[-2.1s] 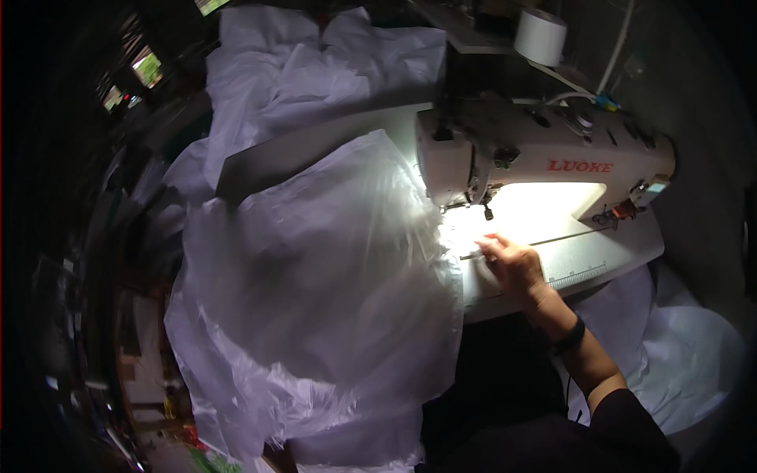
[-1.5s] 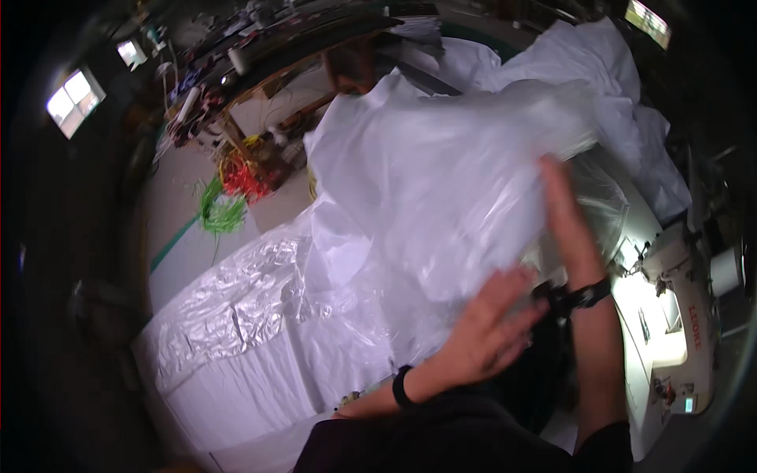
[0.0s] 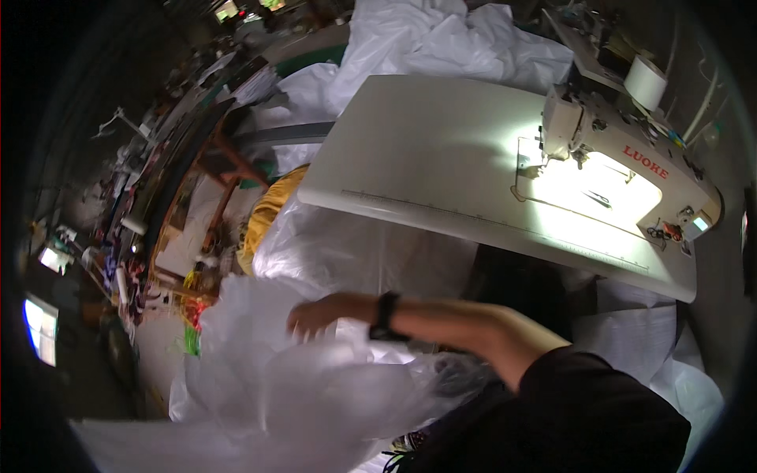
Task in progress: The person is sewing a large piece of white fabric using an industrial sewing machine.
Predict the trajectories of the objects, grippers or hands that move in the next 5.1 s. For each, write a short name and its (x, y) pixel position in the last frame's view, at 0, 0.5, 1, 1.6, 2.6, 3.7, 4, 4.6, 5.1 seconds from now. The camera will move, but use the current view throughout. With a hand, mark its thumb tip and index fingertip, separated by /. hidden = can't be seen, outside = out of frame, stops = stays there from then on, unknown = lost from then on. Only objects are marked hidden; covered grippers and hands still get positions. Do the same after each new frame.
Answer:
large white woven sack with plastic liner: (290, 372) (184, 401) (189, 379) (175, 386) (381, 228) (415, 287) (420, 293) (421, 274) (405, 256)
right hand: (302, 330)/(299, 337) (346, 396)/(310, 343) (357, 376)/(329, 316) (302, 404)/(271, 351) (482, 123)/(500, 125) (546, 261)/(554, 241) (556, 260)/(568, 258) (593, 253)/(590, 236) (536, 253)/(541, 225)

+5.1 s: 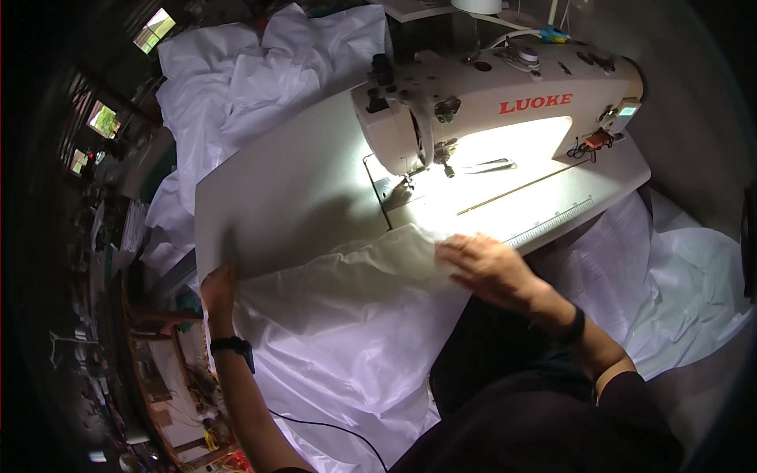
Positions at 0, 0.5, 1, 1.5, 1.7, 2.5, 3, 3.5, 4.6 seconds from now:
large white woven sack with plastic liner: (343, 337) (328, 348) (384, 298) (392, 274) (387, 308) (365, 463) (365, 463) (365, 463) hidden
white fabric panel: (692, 290) (692, 290) (692, 290) (715, 290) (734, 288) (255, 307) (257, 307) (281, 373) (321, 366)
left hand: (229, 267)/(223, 274) (403, 234)/(394, 224) (367, 230)/(367, 220) (403, 210)/(391, 202) (411, 203)/(401, 192) outside/(132, 466) (254, 314)/(249, 298) (231, 410)/(225, 407) (350, 274)/(342, 267)
right hand: (456, 281)/(443, 252) (456, 259)/(447, 241) (638, 285)/(660, 267) (671, 277)/(665, 275) (699, 299)/(695, 287) (211, 444)/(211, 433) (466, 329)/(463, 331) (402, 314)/(372, 287) (472, 367)/(470, 365)

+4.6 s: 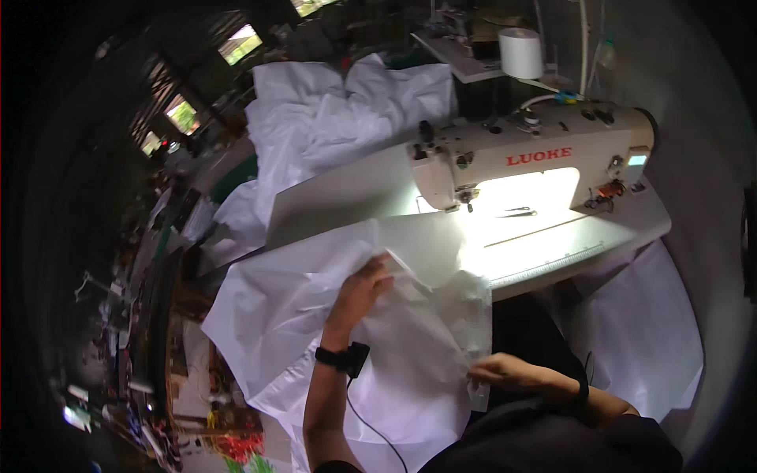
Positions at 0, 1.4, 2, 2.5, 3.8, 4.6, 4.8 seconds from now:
white fabric panel: (349, 319) (384, 300) (388, 336) (426, 330) (420, 338) (410, 341) (399, 339)
left hand: (390, 281)/(385, 275) (352, 173)/(353, 166) (389, 264)/(384, 258) (420, 234)/(414, 237) (450, 245)/(456, 238) (447, 252)/(449, 243) (452, 265)/(446, 247)
right hand: (473, 379)/(474, 380) (462, 346)/(452, 352) (476, 343)/(483, 323) (463, 385)/(471, 391) (491, 333)/(479, 302) (476, 303)/(470, 284) (477, 306)/(470, 286)

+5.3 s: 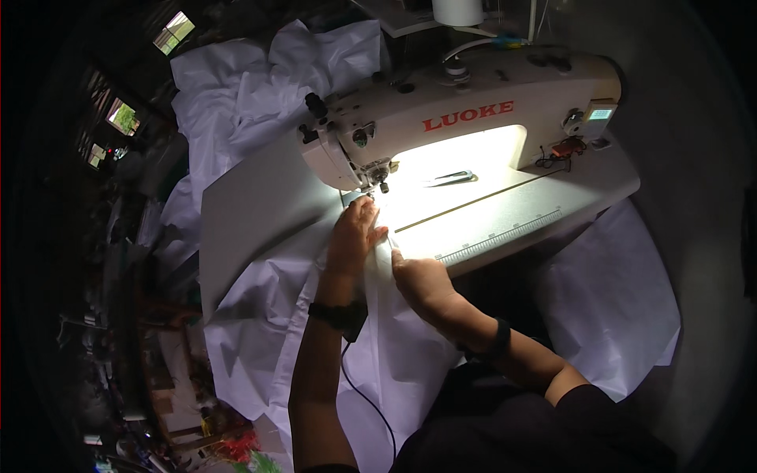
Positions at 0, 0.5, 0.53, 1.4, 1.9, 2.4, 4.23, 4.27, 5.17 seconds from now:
metal thread snips: (452, 180) (452, 180) (452, 180) (452, 180) (458, 187) (471, 207) (411, 247) (415, 255) (466, 208)
left hand: (384, 229)/(376, 207) (371, 236)/(374, 218) (370, 235)/(374, 217) (362, 215)/(350, 200) (329, 228)/(327, 218) (336, 182)/(341, 179) (394, 296)/(399, 287) (386, 297)/(391, 286) (359, 216)/(357, 217)
right hand: (404, 267)/(401, 253) (390, 265)/(388, 250) (390, 260)/(388, 248) (451, 189)/(454, 168) (462, 194)/(450, 194) (464, 209)/(454, 222) (410, 257)/(397, 261) (414, 264)/(404, 266) (451, 214)/(462, 208)

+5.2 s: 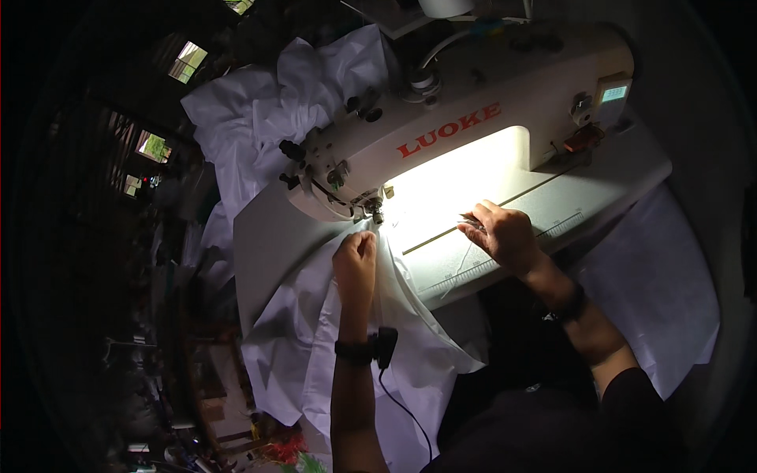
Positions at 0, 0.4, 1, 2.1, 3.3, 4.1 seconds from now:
metal thread snips: (474, 222) (476, 221) (476, 221) (475, 221) (470, 218) (477, 195)
left hand: (372, 238)/(370, 238) (371, 232)/(368, 231) (372, 227)/(369, 235) (373, 231)/(370, 232) (374, 228)/(371, 231) (371, 225)/(364, 221)
right hand: (460, 230)/(473, 220) (463, 230)/(475, 221) (462, 230)/(477, 223) (461, 233)/(479, 226) (458, 233)/(475, 221) (389, 217)/(393, 211)

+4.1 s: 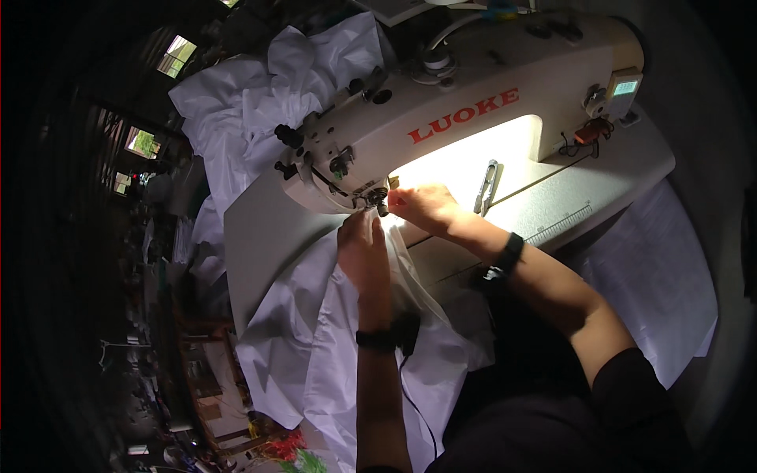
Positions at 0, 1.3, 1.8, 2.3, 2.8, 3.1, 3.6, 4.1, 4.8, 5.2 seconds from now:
left hand: (371, 217)/(363, 213) (367, 235)/(367, 227) (363, 244)/(362, 234) (382, 244)/(379, 230) (375, 243)/(376, 230) (378, 227)/(373, 219) (377, 213)/(373, 213) (376, 211)/(369, 212) (375, 217)/(372, 212) (377, 217)/(372, 211)
right hand: (390, 208)/(394, 202) (380, 205)/(390, 193) (398, 190)/(410, 191) (391, 210)/(388, 191) (411, 215)/(414, 209) (423, 221)/(435, 218) (394, 209)/(393, 196) (393, 207)/(392, 197) (387, 208)/(386, 196) (385, 207)/(388, 200)

